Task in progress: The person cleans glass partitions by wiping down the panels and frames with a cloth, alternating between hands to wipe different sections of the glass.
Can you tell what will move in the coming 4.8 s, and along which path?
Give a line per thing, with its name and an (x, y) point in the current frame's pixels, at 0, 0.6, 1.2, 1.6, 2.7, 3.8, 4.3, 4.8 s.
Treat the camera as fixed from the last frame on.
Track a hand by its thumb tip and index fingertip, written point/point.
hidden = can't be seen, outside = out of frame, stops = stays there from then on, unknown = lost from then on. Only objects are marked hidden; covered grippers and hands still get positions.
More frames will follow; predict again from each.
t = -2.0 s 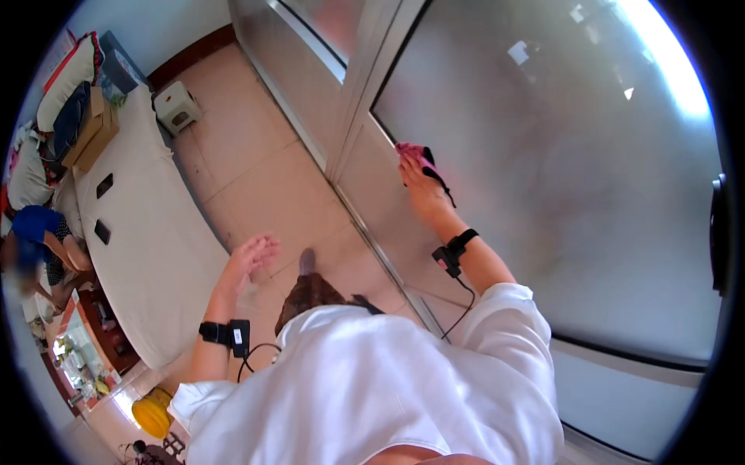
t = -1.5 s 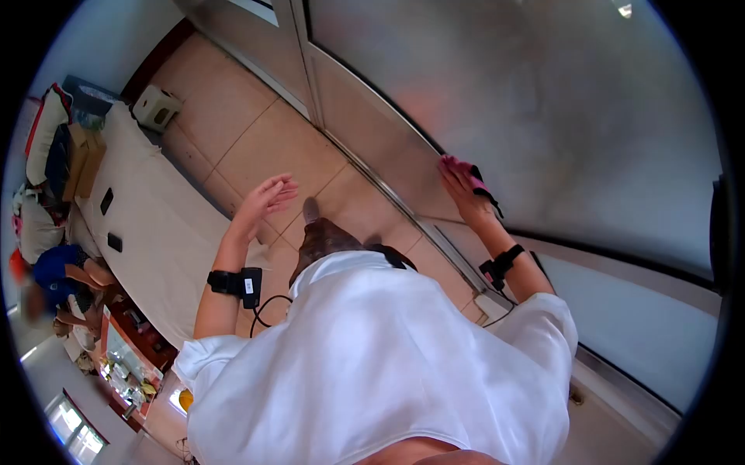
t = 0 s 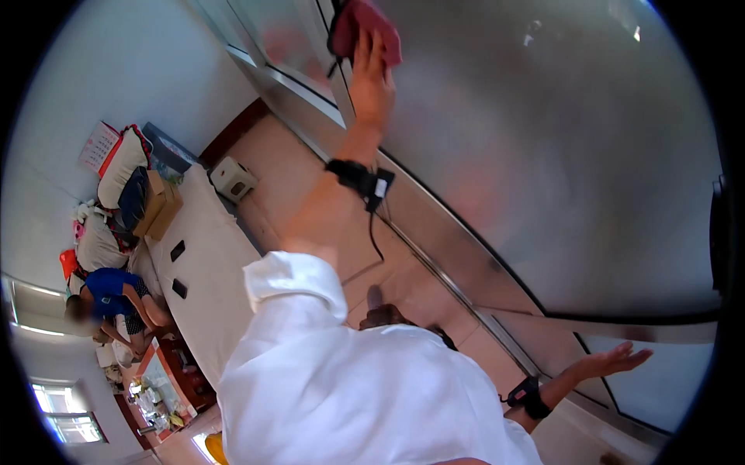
pink cloth with black trim: (365, 31) (405, 197) (449, 262) (347, 222) outside outside hidden hidden
left hand: (384, 62)/(375, 33) (405, 198)/(402, 200) (453, 248)/(458, 235) (341, 208)/(349, 200) outside outside unknown
right hand: (629, 343)/(649, 349) (621, 321)/(642, 337) (454, 271)/(477, 240) (354, 213)/(358, 204) (324, 68)/(334, 48) (335, 51)/(357, 41) (332, 50)/(345, 34) unknown

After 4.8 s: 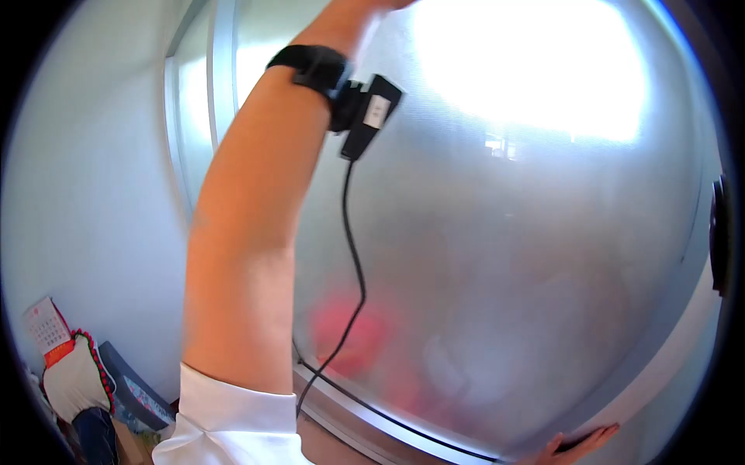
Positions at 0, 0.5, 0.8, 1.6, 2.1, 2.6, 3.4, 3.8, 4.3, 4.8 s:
pink cloth with black trim: hidden hidden hidden hidden outside (194, 48) hidden outside (189, 106) (491, 75)

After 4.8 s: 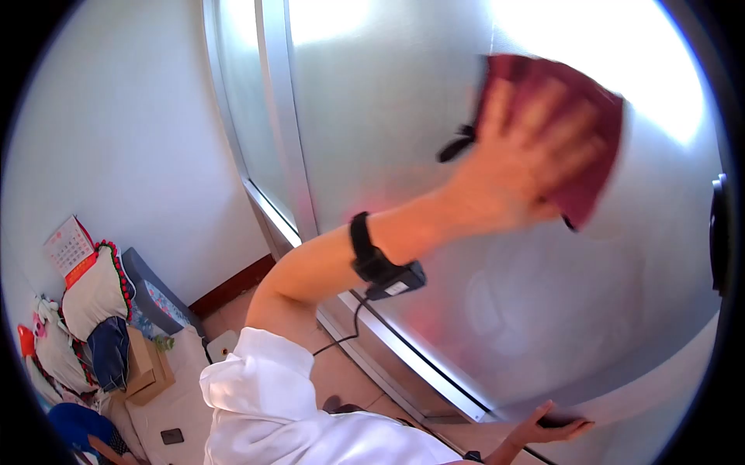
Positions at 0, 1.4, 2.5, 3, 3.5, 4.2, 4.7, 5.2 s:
pink cloth with black trim: (551, 130) (310, 100) (488, 198) (308, 127) (408, 211) (531, 332) (333, 179) (363, 214)
left hand: (551, 208)/(588, 146) (329, 116)/(305, 92) (479, 249)/(502, 221) (326, 149)/(310, 121) (438, 244)/(419, 204) (509, 341)/(540, 344) (346, 203)/(335, 174) (384, 227)/(356, 200)

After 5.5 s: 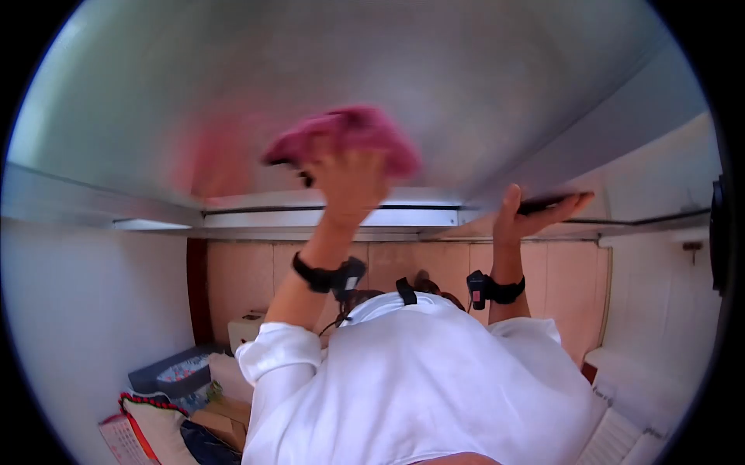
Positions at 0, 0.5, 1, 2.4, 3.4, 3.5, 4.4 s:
pink cloth with black trim: (343, 142) (493, 159) (382, 142) (178, 197) (217, 188) (225, 185) (398, 203)
left hand: (388, 168)/(372, 141) (456, 175)/(483, 169) (401, 160)/(415, 139) (187, 187)/(172, 193) (247, 184)/(212, 189) (255, 176)/(218, 181) (388, 220)/(406, 209)
right hand: (513, 185)/(579, 193) (514, 185)/(581, 191) (539, 181)/(596, 189) (545, 184)/(596, 194) (532, 194)/(582, 200) (530, 194)/(580, 199) (525, 192)/(581, 201)

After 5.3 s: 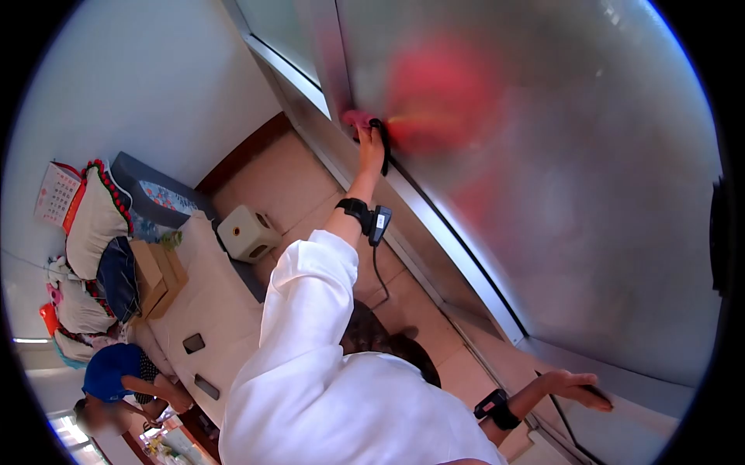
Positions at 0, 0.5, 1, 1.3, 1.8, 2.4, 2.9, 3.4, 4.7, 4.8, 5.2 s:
pink cloth with black trim: (365, 127) (383, 120) (482, 259) (516, 301) (482, 290) (543, 368) (521, 313) (491, 257) hidden hidden outside
left hand: (376, 128)/(359, 115) (403, 127)/(378, 110) (488, 262)/(484, 246) (504, 300)/(511, 294) (471, 279)/(485, 273) (495, 322)/(506, 311) (494, 388)/(506, 366) outside (81, 308)/(75, 304) (87, 227)/(91, 221) (161, 54)/(163, 60)
right hand: (598, 375)/(609, 406) (597, 375)/(608, 405) (589, 365)/(607, 401) (569, 386)/(595, 406) (496, 314)/(511, 302) (539, 371)/(549, 370) (516, 323)/(524, 311) (493, 265)/(495, 250) unknown

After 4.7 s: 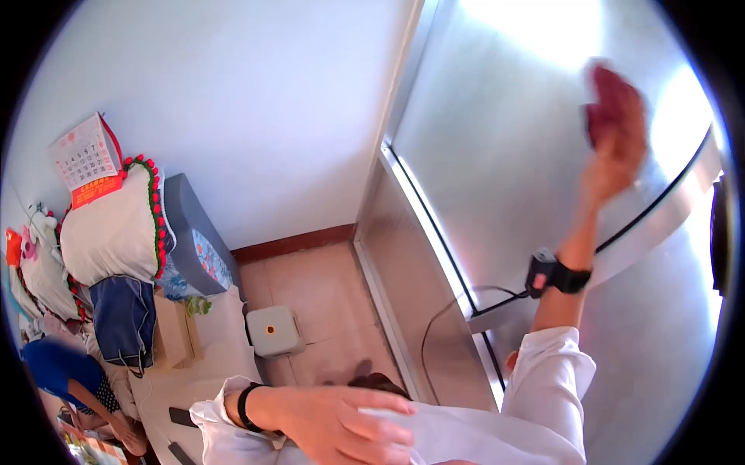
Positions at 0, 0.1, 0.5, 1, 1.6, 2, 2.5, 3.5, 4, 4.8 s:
pink cloth with black trim: (609, 105) (532, 92) (463, 86) (485, 44) (466, 28) hidden outside hidden hidden outside
left hand: outside (388, 402)/(397, 398) (446, 247)/(444, 254) (432, 53)/(443, 42) (423, 63)/(430, 49) (415, 56)/(425, 43) (414, 57)/(424, 44) (422, 56)/(431, 45) (416, 54)/(426, 43) (412, 56)/(421, 42)
right hand: (619, 129)/(625, 105) (546, 107)/(537, 86) (469, 94)/(461, 85) (490, 53)/(483, 40) (472, 44)/(459, 32) unknown

